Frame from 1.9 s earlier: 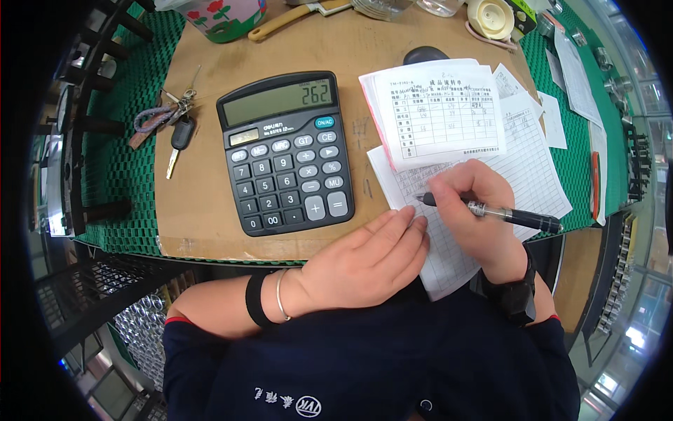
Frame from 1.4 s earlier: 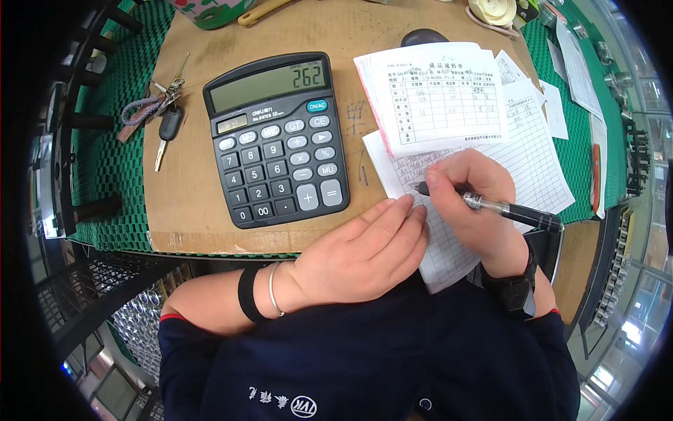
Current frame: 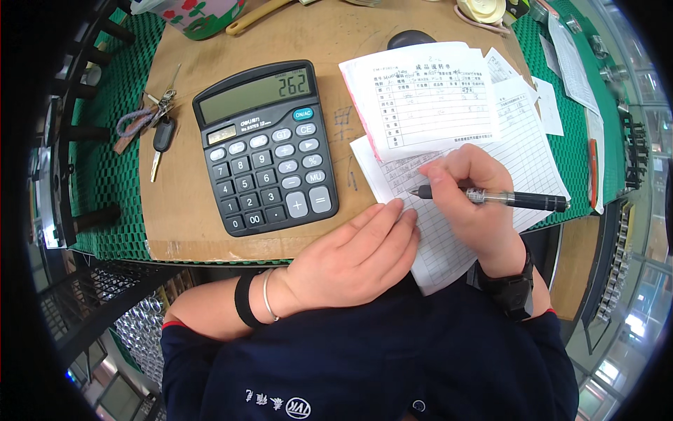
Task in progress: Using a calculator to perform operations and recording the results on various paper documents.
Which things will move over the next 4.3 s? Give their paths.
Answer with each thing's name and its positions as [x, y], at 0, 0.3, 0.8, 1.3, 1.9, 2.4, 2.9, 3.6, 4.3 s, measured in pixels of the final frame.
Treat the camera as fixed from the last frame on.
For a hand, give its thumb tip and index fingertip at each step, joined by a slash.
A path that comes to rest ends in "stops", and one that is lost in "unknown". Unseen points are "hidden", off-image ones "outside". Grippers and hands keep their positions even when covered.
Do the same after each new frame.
black and clear pen: hidden [490, 199] [490, 197] [490, 198] [487, 197] [492, 193] [493, 193] [497, 189] [499, 189]

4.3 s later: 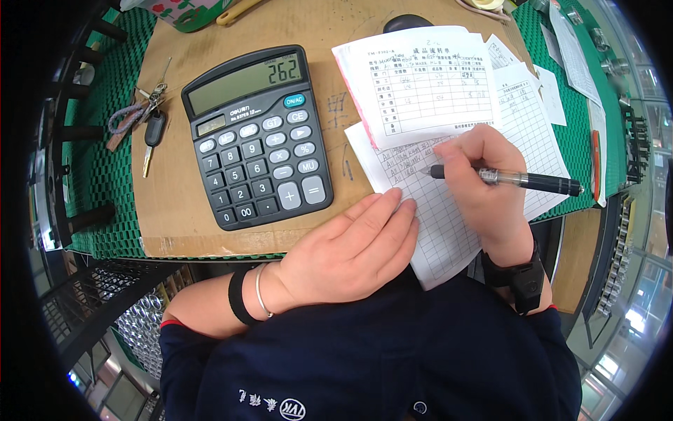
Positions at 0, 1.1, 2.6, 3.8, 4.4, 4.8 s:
black and clear pen: [503, 178] [502, 177] [513, 171] [511, 170] [525, 160] [519, 166]
right hand: [434, 153]/[457, 171] [438, 147]/[462, 168] [455, 141]/[473, 162] [454, 139]/[474, 162] [472, 131]/[487, 154] [465, 137]/[479, 158]

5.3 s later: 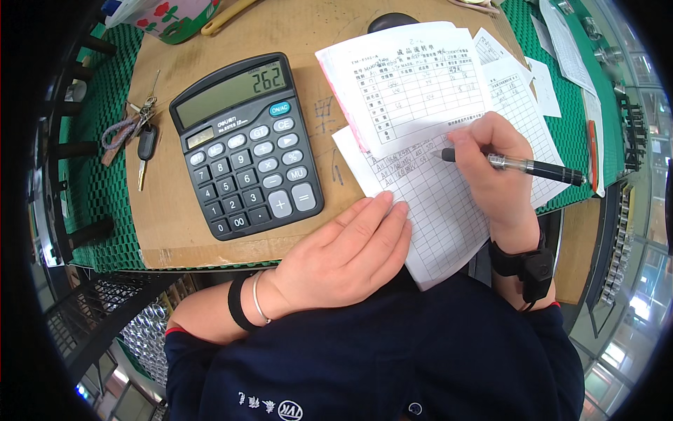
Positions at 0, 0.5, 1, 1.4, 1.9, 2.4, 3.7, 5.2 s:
black and clear pen: [510, 163] [512, 161] [512, 158] [526, 147] [522, 148] [524, 150] [536, 72] [482, 186]
white printed form slip: [404, 84] [404, 84] [404, 84] [404, 84] [404, 84] [404, 84] [431, 50] [513, 60]
right hand: [450, 136]/[469, 156] [452, 134]/[471, 154] [454, 132]/[475, 154] [471, 119]/[487, 142] [467, 121]/[483, 144] [469, 122]/[486, 146] [495, 78]/[493, 82] [418, 165]/[440, 181]

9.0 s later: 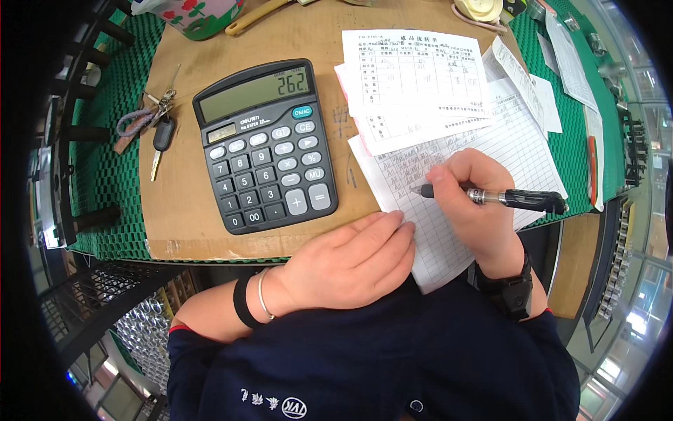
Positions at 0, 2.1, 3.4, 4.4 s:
right hand: [426, 173]/[448, 193] [427, 169]/[451, 191] [434, 165]/[457, 189] [437, 160]/[460, 186]

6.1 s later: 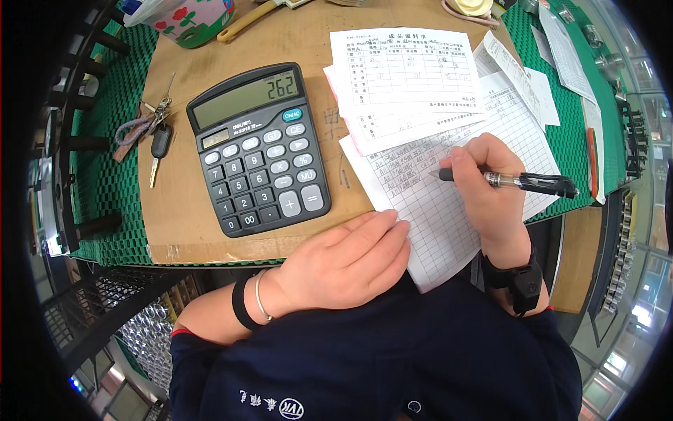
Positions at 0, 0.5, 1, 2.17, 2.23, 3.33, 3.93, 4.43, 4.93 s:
black and clear pen: [505, 180] [501, 184] [507, 178] [510, 176] [510, 175] [521, 165] [522, 163] [526, 158] [539, 116]
right hand: [447, 151]/[466, 177] [442, 154]/[462, 179] [447, 150]/[466, 177] [453, 145]/[471, 170] [457, 147]/[469, 169] [468, 137]/[482, 161] [469, 136]/[482, 162] [482, 126]/[490, 154] [504, 107]/[488, 112]

